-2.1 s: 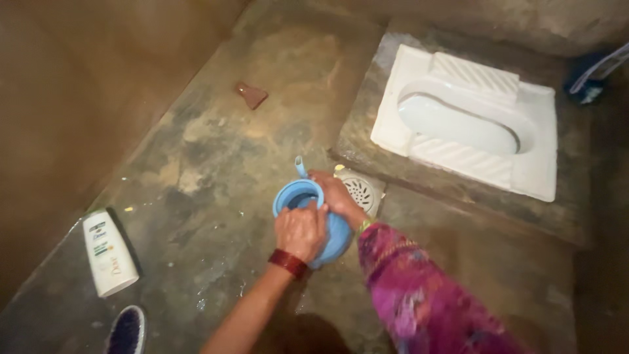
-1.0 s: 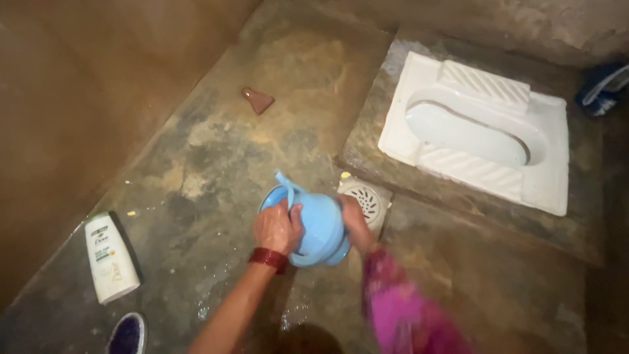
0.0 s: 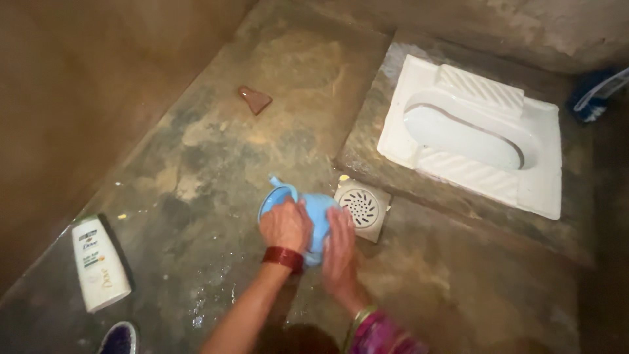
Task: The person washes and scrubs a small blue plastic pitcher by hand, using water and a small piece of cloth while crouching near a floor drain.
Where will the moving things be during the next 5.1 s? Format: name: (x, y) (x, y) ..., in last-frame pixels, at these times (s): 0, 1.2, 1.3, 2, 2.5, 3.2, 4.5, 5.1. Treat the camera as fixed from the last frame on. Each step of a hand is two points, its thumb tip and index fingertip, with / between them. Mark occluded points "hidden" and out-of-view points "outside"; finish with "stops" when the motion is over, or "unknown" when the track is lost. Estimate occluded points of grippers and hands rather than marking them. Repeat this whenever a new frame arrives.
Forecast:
small blue plastic pitcher: (305, 224) (315, 223) (310, 222) (319, 217) (318, 218) (311, 217) (288, 254) (293, 239)
small grey scrubbing cloth: hidden hidden hidden hidden hidden hidden (326, 248) (304, 200)
left hand: (302, 201)/(293, 209) (335, 187)/(316, 208) (345, 200)/(321, 212) (344, 185)/(322, 204) (340, 187)/(325, 203) (309, 185)/(299, 192) (281, 214)/(283, 226) (301, 234)/(288, 233)
right hand: (329, 238)/(330, 215) (320, 244)/(326, 213) (329, 223)/(329, 202) (322, 249)/(327, 213) (345, 214)/(342, 189) (321, 249)/(324, 218) (339, 229)/(328, 219) (306, 200)/(302, 193)

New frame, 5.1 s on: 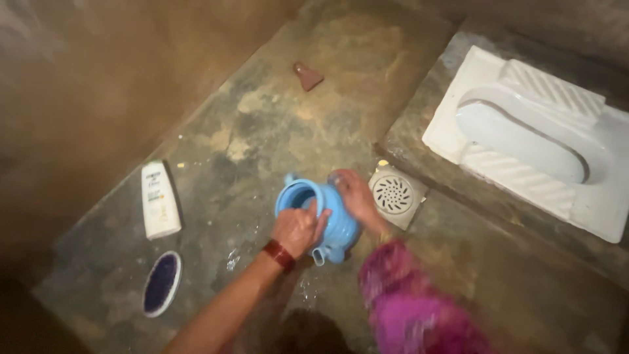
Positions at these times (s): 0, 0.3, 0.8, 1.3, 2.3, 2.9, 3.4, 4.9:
small blue plastic pitcher: (320, 216) (311, 210) (320, 221) (323, 221) (312, 227) (316, 225) (315, 229) (332, 202)
small grey scrubbing cloth: (338, 182) (330, 188) hidden hidden (327, 238) (332, 238) (344, 218) (362, 190)
left hand: (329, 213)/(317, 210) (326, 194)/(316, 195) (338, 198)/(324, 202) (336, 202)/(323, 209) (311, 204)/(302, 209) (312, 201)/(305, 209) (303, 190)/(296, 197) (309, 162)/(303, 172)
right hand: (339, 182)/(337, 175) (343, 198)/(335, 183) (336, 182)/(330, 178) (326, 176)/(320, 166) (325, 251)/(331, 222) (334, 244)/(338, 218) (347, 228)/(349, 208) (368, 196)/(369, 182)

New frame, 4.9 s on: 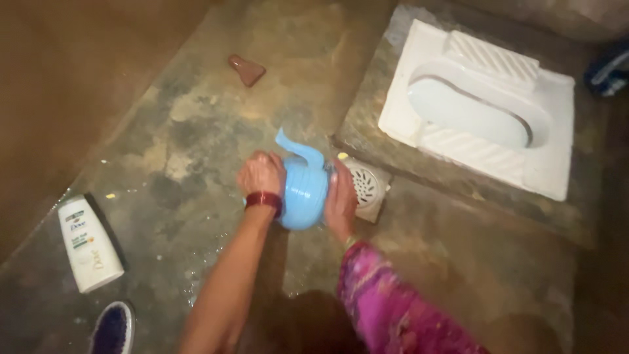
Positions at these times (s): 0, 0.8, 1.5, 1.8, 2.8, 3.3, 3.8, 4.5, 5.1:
small blue plastic pitcher: (301, 191) (288, 200) (297, 176) (309, 184) (312, 177) stops
small grey scrubbing cloth: (330, 174) (328, 183) (327, 193) (343, 183) hidden hidden hidden hidden (342, 150)
left hand: (270, 152)/(266, 163) (245, 180)/(243, 192) (307, 155)/(296, 163) (338, 154)/(327, 170) (351, 157)/(334, 169) stops
right hand: (337, 180)/(336, 165) (289, 149)/(293, 149) (325, 187)/(324, 166) (340, 180)/(340, 166) (349, 155)/(344, 154) (343, 158)/(344, 164) (345, 170)/(343, 161) (349, 190)/(347, 160) (344, 165)/(342, 159)

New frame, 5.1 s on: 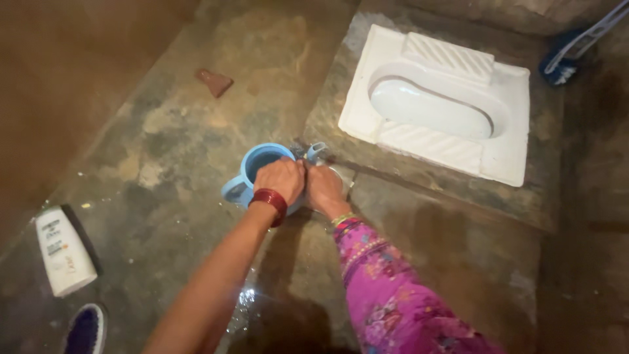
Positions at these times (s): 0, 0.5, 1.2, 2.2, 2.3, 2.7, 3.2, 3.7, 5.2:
small blue plastic pitcher: (272, 180) (272, 178) (272, 180) (268, 176) (268, 189) (270, 206) (276, 220) (294, 224) (321, 203)
small grey scrubbing cloth: (303, 156) (299, 155) (294, 153) (305, 204) (325, 205) (299, 165) (312, 192) (336, 195) (370, 193)
left hand: (303, 160)/(292, 173) (306, 158)/(289, 175) (311, 159)/(291, 180) (289, 164)/(281, 170) (279, 164)/(269, 167) (281, 194)/(279, 195) (289, 202)/(277, 208) (296, 201)/(286, 209) (336, 200)/(325, 195)
right hand: (305, 171)/(304, 166) (304, 189)/(299, 182) (302, 160)/(300, 168) (311, 208)/(312, 209) (334, 201)/(337, 203) (323, 140)/(306, 147) (340, 158)/(312, 171) (359, 172)/(330, 187) (383, 182)/(379, 174)

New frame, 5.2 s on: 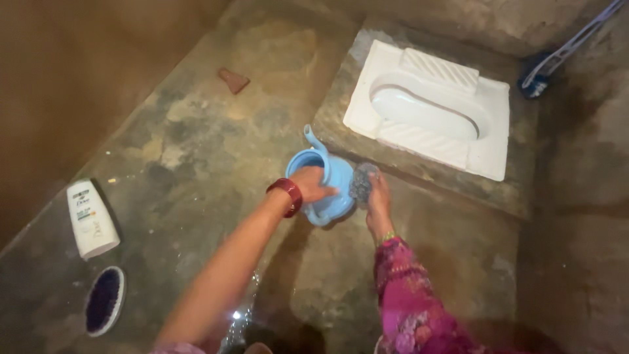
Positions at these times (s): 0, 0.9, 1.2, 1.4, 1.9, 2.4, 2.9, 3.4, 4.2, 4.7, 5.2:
small blue plastic pitcher: (320, 185) (296, 197) (293, 191) (291, 191) (292, 193) (294, 186) (291, 180) (290, 184) (283, 187) stops
small grey scrubbing cloth: (362, 184) (324, 182) (325, 180) (326, 179) (327, 177) (328, 175) (328, 172) (327, 176) (324, 183) (322, 175) (320, 166)
left hand: (334, 182)/(324, 180) (305, 201)/(302, 203) (303, 202)/(300, 204) (303, 199)/(300, 202) (303, 202)/(300, 203) (304, 197)/(300, 197) (303, 198)/(302, 197) (298, 191)/(296, 194) (294, 200)/(292, 199) (298, 193)/(294, 196) (300, 198)/(297, 201)
right hand: (373, 173)/(370, 167) (332, 159)/(325, 166) (304, 149)/(312, 165) (313, 143)/(314, 164) (310, 150)/(311, 168) (332, 149)/(320, 159) (326, 150)/(319, 163) (308, 153)/(310, 163) (318, 158)/(314, 170) (312, 153)/(313, 158) (307, 153)/(306, 161)

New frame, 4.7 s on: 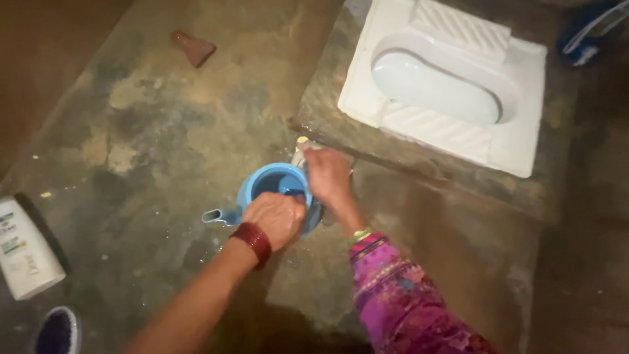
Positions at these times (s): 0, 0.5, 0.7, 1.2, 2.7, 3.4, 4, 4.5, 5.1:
small grey scrubbing cloth: (321, 179) (318, 169) (317, 165) hidden (327, 179) (328, 177) (334, 177) (332, 187) (321, 217)
left hand: (293, 209)/(289, 211) (296, 212)/(292, 215) (295, 211)/(293, 209) (295, 206)/(291, 207) (297, 200)/(294, 200) (300, 201)/(297, 200) (309, 197)/(299, 196) (254, 178)/(193, 154) (266, 149)/(257, 148)
right hand: (309, 154)/(311, 157) (303, 154)/(302, 162) (323, 140)/(318, 152) (306, 145)/(307, 149) (336, 145)/(329, 162) (334, 147)/(326, 161) (342, 148)/(334, 158) (348, 147)/(331, 160) (331, 204)/(323, 203)

